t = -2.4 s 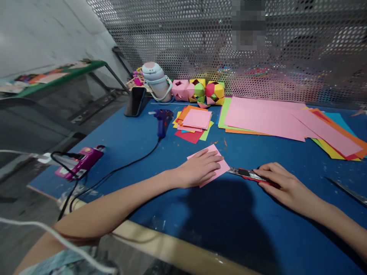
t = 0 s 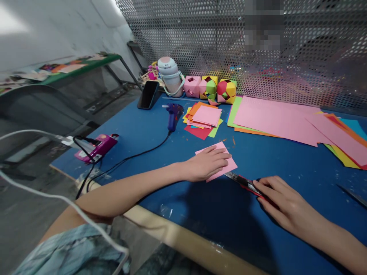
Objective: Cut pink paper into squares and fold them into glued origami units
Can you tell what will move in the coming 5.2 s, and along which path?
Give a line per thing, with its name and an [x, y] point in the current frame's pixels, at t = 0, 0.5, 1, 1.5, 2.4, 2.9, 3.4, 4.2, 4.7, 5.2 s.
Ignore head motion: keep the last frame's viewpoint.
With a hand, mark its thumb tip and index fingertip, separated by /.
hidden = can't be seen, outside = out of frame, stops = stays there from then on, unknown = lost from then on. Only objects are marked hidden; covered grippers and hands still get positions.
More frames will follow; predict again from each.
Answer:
red and black utility knife: [248, 185] [244, 186] [244, 187] [242, 187] [241, 191] [237, 192] [233, 193] [233, 199] [270, 159] [268, 158]
right hand: [262, 199]/[250, 185] [259, 200]/[246, 186] [257, 201]/[244, 187] [256, 201]/[244, 187] [255, 205]/[243, 192] [252, 206]/[239, 194] [248, 208]/[235, 195] [252, 213]/[238, 201] [278, 169]/[275, 159] [238, 148]/[238, 150]

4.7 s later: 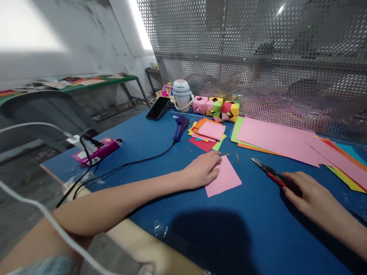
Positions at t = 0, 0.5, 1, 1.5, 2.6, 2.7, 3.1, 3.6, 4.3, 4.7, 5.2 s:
red and black utility knife: [275, 176] [273, 175] [271, 174] [269, 173] [306, 157] [318, 166] outside [350, 187] stops
creased pink paper square: [221, 176] [222, 177] [222, 176] [220, 175] [221, 178] [221, 178] [222, 178] [224, 179] [219, 177] [221, 179] [227, 165]
flat pink paper square: hidden hidden hidden hidden hidden hidden hidden hidden [232, 168] [230, 167] [229, 134]
left hand: [218, 171]/[223, 166] [215, 185]/[219, 174] [215, 185]/[218, 173] [215, 180]/[219, 162] [214, 179]/[219, 167] [214, 179]/[219, 167] [214, 179]/[220, 167] [215, 180]/[229, 167] [220, 187]/[218, 185] [215, 180]/[216, 181] [215, 171]/[220, 171]
right hand: [284, 187]/[279, 177] [244, 161]/[243, 163] [222, 159]/[226, 156] [226, 172]/[222, 157] [296, 165]/[292, 162] unknown

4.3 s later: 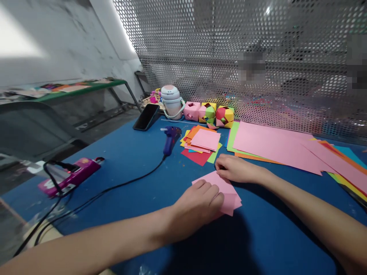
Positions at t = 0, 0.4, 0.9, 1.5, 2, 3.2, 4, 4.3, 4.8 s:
creased pink paper square: [217, 194] [219, 196] [224, 184] [228, 180] [227, 173] [228, 169] [230, 179] [228, 183] [228, 184]
flat pink paper square: [231, 188] [228, 186] [225, 145] [213, 141] stops
left hand: [218, 207]/[216, 204] [212, 198]/[213, 200] [212, 192]/[217, 192] [219, 183]/[224, 163] [222, 170]/[224, 157] [220, 173]/[219, 150] [214, 171]/[222, 164] [209, 172]/[216, 174] [210, 176]/[211, 182]
right hand: [220, 171]/[220, 174] [223, 167]/[217, 168] [241, 138]/[238, 135] [234, 139]/[232, 138] [233, 166]/[233, 165] [240, 167]/[239, 155] [242, 174]/[234, 174] [242, 176]/[234, 177] [238, 183]/[234, 183]

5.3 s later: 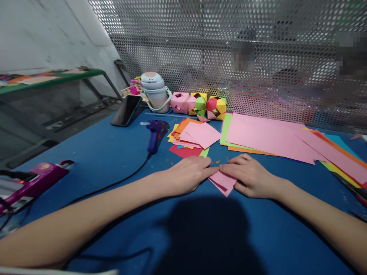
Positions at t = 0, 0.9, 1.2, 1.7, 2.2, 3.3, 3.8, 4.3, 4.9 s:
creased pink paper square: [224, 181] [223, 159] [229, 172] [224, 173] [225, 180] [224, 180] [224, 181] [223, 181] [227, 181]
left hand: [205, 174]/[216, 172] [214, 164]/[207, 172] [218, 163]/[213, 164] [207, 167]/[212, 159] [207, 171]/[212, 172] [199, 172]/[206, 176] [198, 172]/[206, 175] [197, 173]/[205, 176] [223, 196]/[225, 193]
right hand: [233, 178]/[222, 173] [233, 158]/[239, 138] [238, 161]/[232, 147] [236, 167]/[229, 162] [233, 171]/[227, 170] [237, 191]/[230, 192] [237, 191]/[230, 192] [239, 194]/[230, 194] [239, 194]/[232, 195]

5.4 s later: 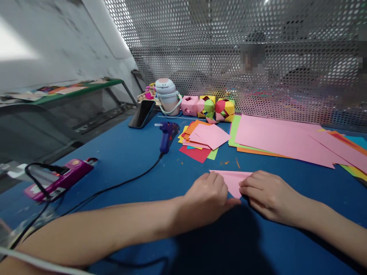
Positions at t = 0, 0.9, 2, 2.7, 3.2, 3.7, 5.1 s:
creased pink paper square: [234, 182] [234, 182] [235, 181] [235, 184] [241, 183] [243, 188] [235, 191]
left hand: [240, 203]/[222, 189] [233, 194]/[231, 183] [235, 202]/[233, 181] [236, 205]/[222, 178] [229, 177]/[224, 181] [234, 175]/[230, 170] [226, 179]/[231, 177]
right hand: [248, 195]/[241, 196] [241, 185]/[228, 172] [241, 196]/[233, 179] [239, 199]/[242, 175] [247, 175]/[245, 156] [250, 179]/[248, 148] [249, 184]/[239, 176]

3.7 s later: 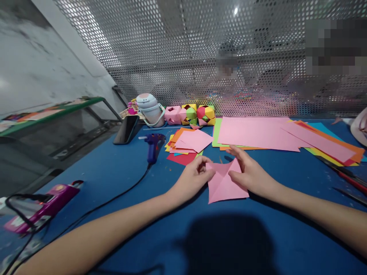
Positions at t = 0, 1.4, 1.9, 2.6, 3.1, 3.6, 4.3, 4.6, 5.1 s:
creased pink paper square: [226, 181] [220, 186] [218, 172] [220, 178] [219, 186] [219, 190] [218, 192] stops
left hand: [216, 171]/[213, 168] [211, 177]/[216, 174] [213, 165]/[209, 155] [215, 172]/[214, 166] [214, 174]/[224, 171] [216, 176]/[220, 182] [219, 174]/[215, 182] [221, 175]/[219, 183] [219, 171]/[218, 181]
right hand: [231, 173]/[227, 146] [231, 177]/[223, 172] [228, 167]/[228, 164] [225, 169]/[223, 169] [223, 173]/[219, 179] [222, 179]/[220, 189] [224, 176]/[221, 184] stops

